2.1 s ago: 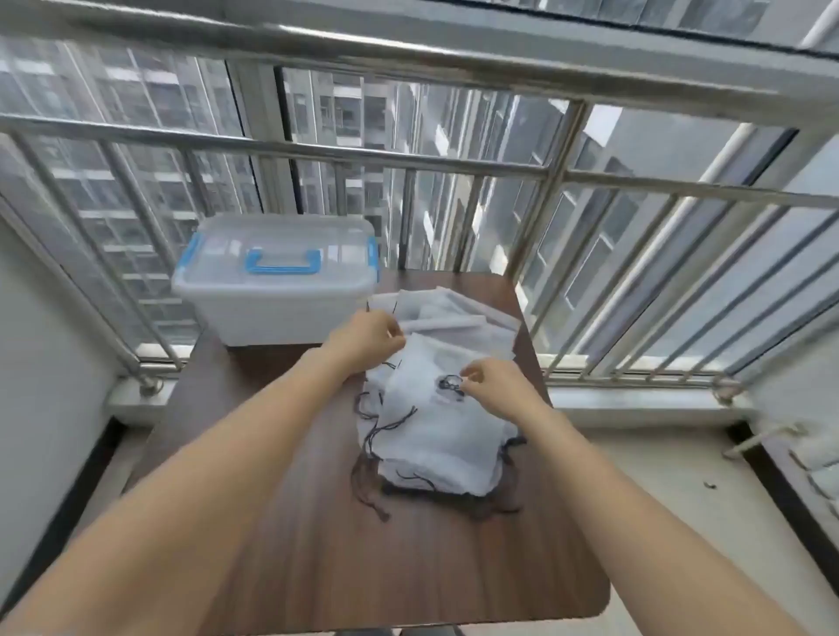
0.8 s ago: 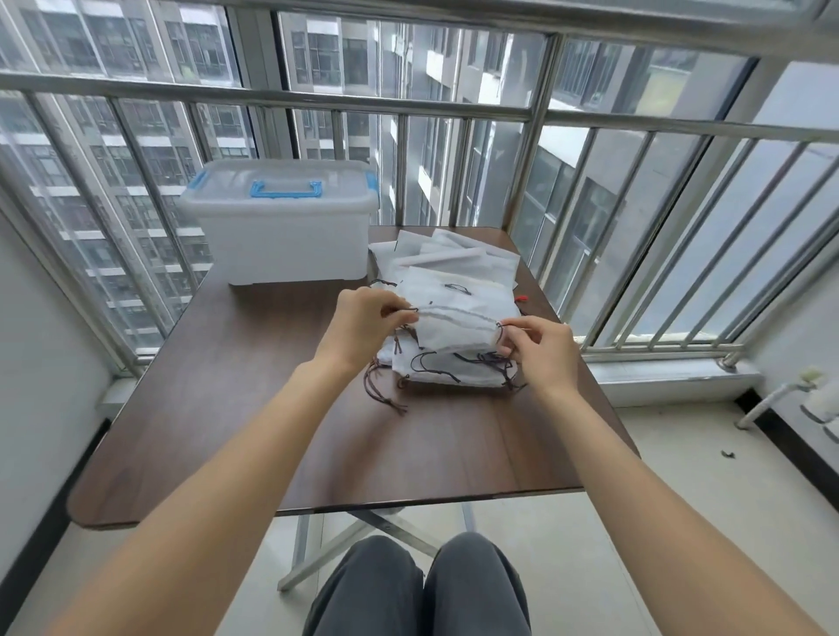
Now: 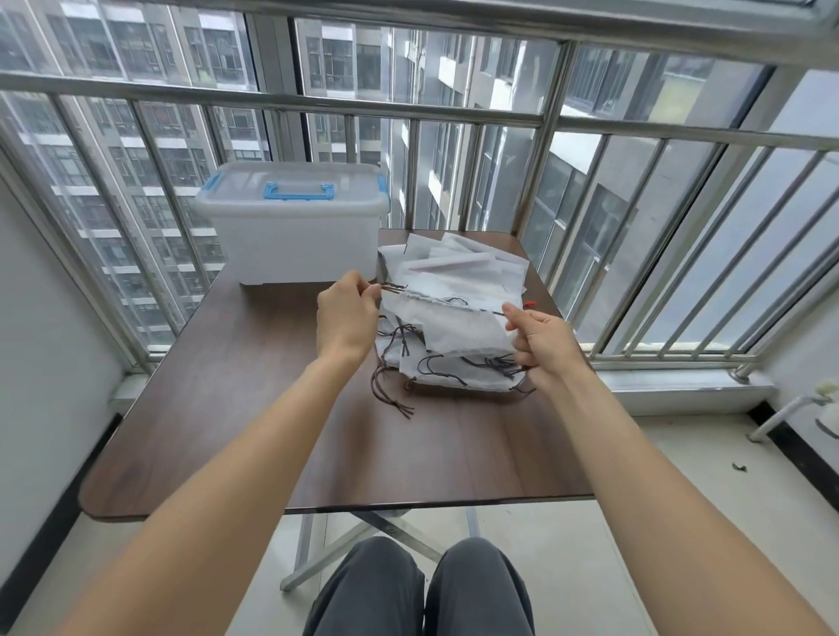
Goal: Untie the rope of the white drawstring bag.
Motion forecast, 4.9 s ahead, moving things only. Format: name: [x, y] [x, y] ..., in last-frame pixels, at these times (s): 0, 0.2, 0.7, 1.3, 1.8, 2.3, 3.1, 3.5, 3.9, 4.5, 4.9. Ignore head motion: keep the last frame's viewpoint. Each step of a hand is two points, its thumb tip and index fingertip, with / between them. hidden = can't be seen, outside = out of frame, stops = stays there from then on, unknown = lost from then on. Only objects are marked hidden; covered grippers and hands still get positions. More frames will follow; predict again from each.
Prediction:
left hand: [369, 284]/[367, 300] [337, 282]/[346, 292] [325, 298]/[331, 299] [398, 333]/[406, 346] [390, 395]/[419, 393] [420, 324]/[420, 329] [445, 331]/[449, 331] [410, 319]/[405, 320] [412, 310]/[402, 308] [393, 318]/[387, 327] [415, 344]/[408, 349]
right hand: [502, 304]/[511, 325] [508, 297]/[518, 315] [533, 312]/[540, 324] [474, 335]/[469, 350] [438, 346]/[437, 359] [438, 359]/[448, 375] [452, 349]/[456, 348] [466, 331]/[473, 335] [475, 328]/[476, 333] [509, 335]/[497, 334] [480, 317]/[472, 331]

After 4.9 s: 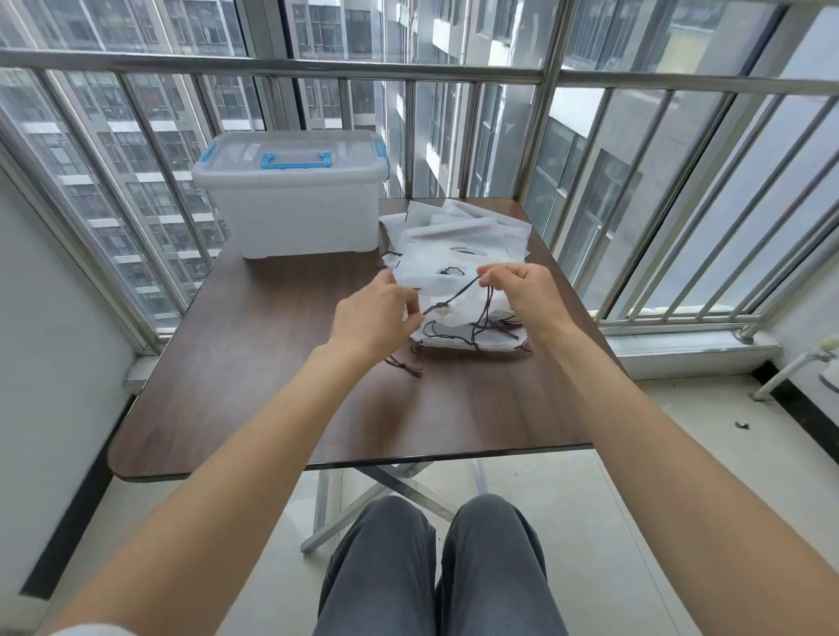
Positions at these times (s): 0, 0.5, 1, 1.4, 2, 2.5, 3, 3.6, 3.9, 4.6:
left hand: [421, 305]/[414, 311] [419, 299]/[422, 308] [442, 285]/[435, 292] [448, 272]/[450, 275] [440, 275]/[452, 263] [458, 307]/[461, 283] [450, 301]/[456, 289] [437, 287]/[434, 297] [438, 287]/[437, 302] [439, 285]/[440, 303]
right hand: [485, 275]/[477, 289] [467, 270]/[463, 282] [450, 286]/[437, 295] [444, 307]/[453, 300] [445, 295]/[436, 302] [441, 290]/[442, 296] [448, 301]/[441, 298] [449, 306]/[446, 289] [444, 292]/[441, 289] [448, 294]/[437, 303]

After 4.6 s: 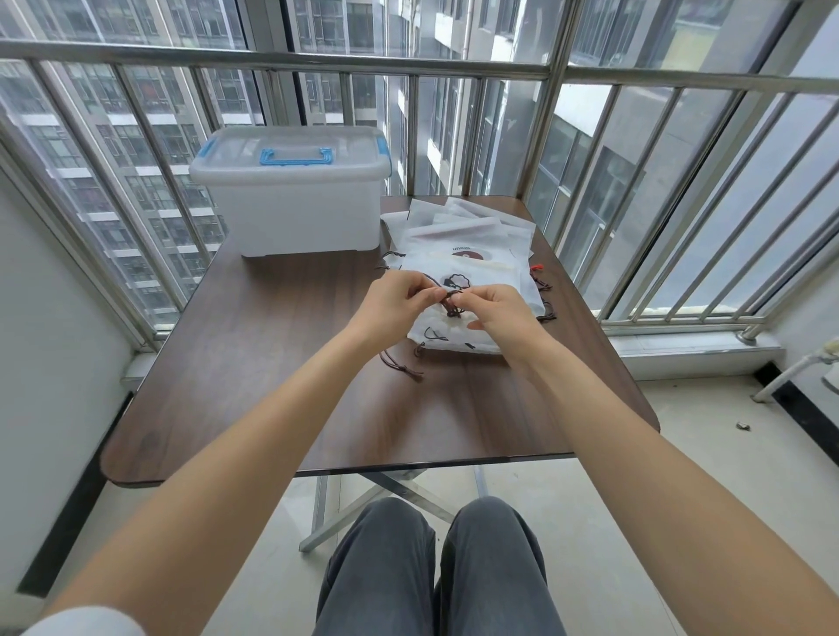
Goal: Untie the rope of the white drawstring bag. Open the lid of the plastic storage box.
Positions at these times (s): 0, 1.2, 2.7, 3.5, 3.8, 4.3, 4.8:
left hand: [442, 288]/[443, 305] [444, 288]/[443, 305] [419, 285]/[415, 292] [416, 291]/[413, 305] [415, 305]/[423, 319] [325, 144]/[323, 119] [339, 159]/[338, 151]
right hand: [452, 297]/[440, 305] [441, 308]/[443, 302] [493, 295]/[497, 303] [515, 304]/[519, 316] [509, 308]/[498, 310] [406, 161]/[409, 181] [377, 146]/[385, 159]

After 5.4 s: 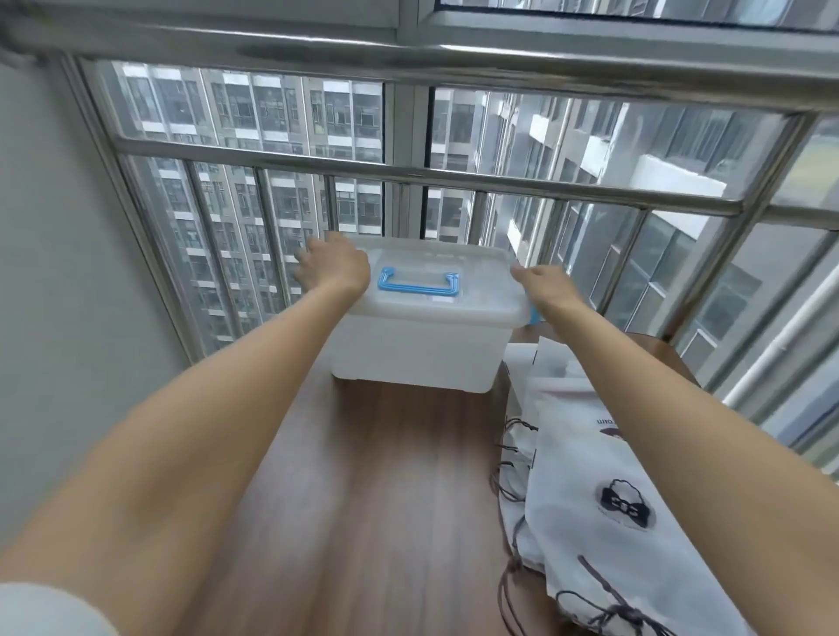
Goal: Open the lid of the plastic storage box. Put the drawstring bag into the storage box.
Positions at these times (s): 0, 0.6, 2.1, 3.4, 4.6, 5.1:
white drawstring bag with black print: [621, 522] [621, 522] [621, 522] [590, 510] [527, 359] [427, 265]
translucent box lid with blue handle: [422, 279] [422, 280] [405, 278] [366, 513] stops
left hand: [345, 252]/[329, 245] [308, 259]/[303, 265] [447, 369]/[452, 292] [454, 520]/[468, 481] [483, 315]/[496, 311] [384, 258]/[380, 245]
right hand: [519, 266]/[525, 281] [511, 286]/[516, 277] [502, 313]/[524, 270] [645, 555]/[666, 508] [632, 426]/[614, 410] [531, 265]/[519, 264]

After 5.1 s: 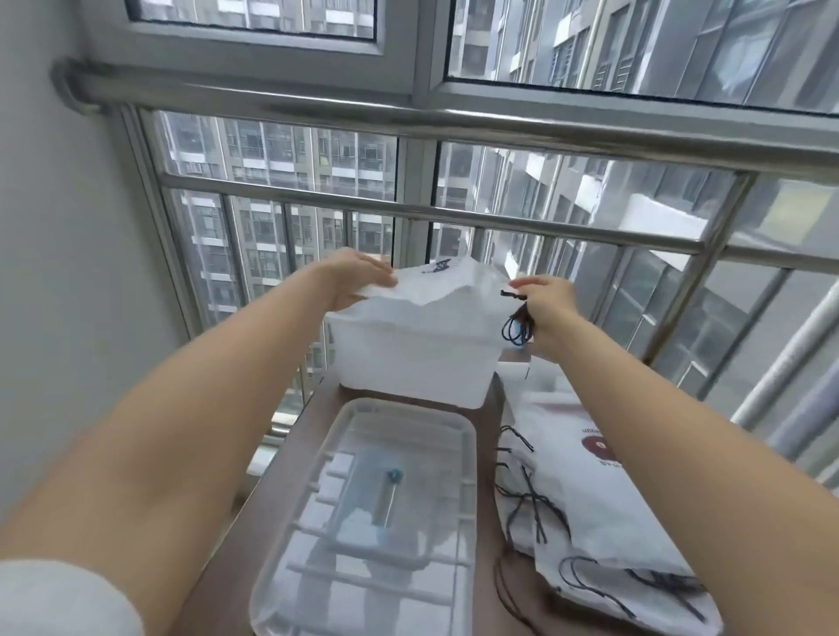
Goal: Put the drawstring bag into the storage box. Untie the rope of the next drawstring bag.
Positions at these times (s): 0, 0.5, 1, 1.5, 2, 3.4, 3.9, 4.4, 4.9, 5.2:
white drawstring bag with black print: [433, 288] [421, 315] hidden hidden hidden hidden hidden hidden hidden hidden
white drawstring bag with red print: [610, 472] [610, 472] [610, 472] [610, 472] [604, 470] [599, 483] [600, 478] [597, 480] [587, 473] [594, 479]
left hand: [398, 281]/[394, 271] [386, 309]/[378, 302] [427, 287]/[432, 286] [549, 432]/[561, 428] [592, 560]/[590, 513] [553, 479]/[541, 502] [511, 448]/[521, 477] [572, 510]/[548, 489] [529, 475]/[507, 481] [569, 504]/[561, 537]
right hand: [519, 291]/[509, 289] [478, 318]/[476, 322] [471, 299]/[462, 304] [611, 486]/[594, 463] [687, 567]/[678, 523] [702, 518]/[702, 524] [731, 510]/[754, 530] [664, 518]/[698, 534] [686, 520]/[707, 534] [645, 559]/[653, 578]

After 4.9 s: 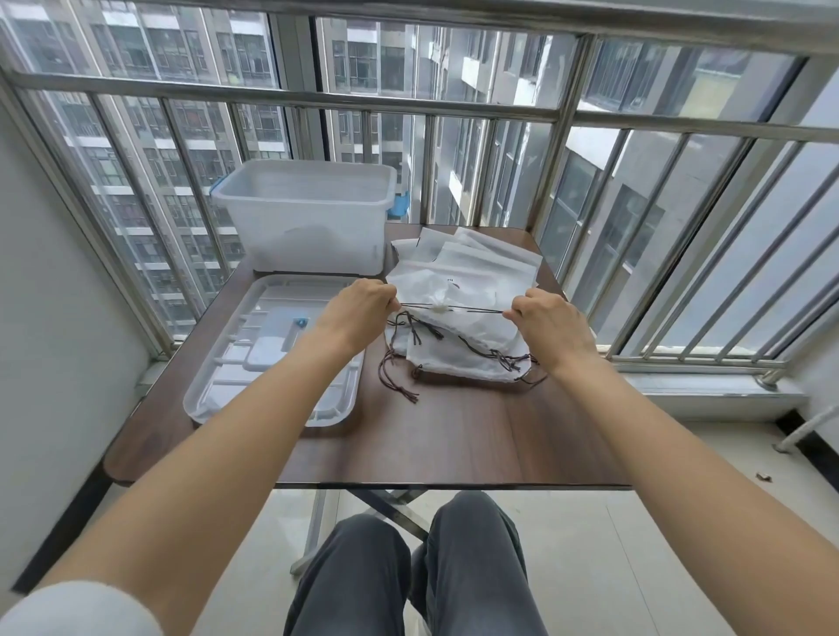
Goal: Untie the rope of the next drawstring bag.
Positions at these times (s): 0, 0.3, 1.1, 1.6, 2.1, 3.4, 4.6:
white drawstring bag with red print: [452, 299] [452, 298] [463, 293] [459, 296] [459, 293] [451, 288] [466, 281]
left hand: [395, 295]/[383, 305] [421, 306]/[417, 329] [448, 283]/[465, 276] [441, 311]/[467, 278] [431, 302]/[460, 289] [379, 297]/[383, 307] [450, 258]/[462, 262]
right hand: [506, 306]/[523, 316] [475, 334]/[479, 344] [442, 313]/[445, 314] [461, 332]/[461, 337] [464, 325]/[463, 326] [518, 317]/[502, 318] [489, 260]/[483, 269]

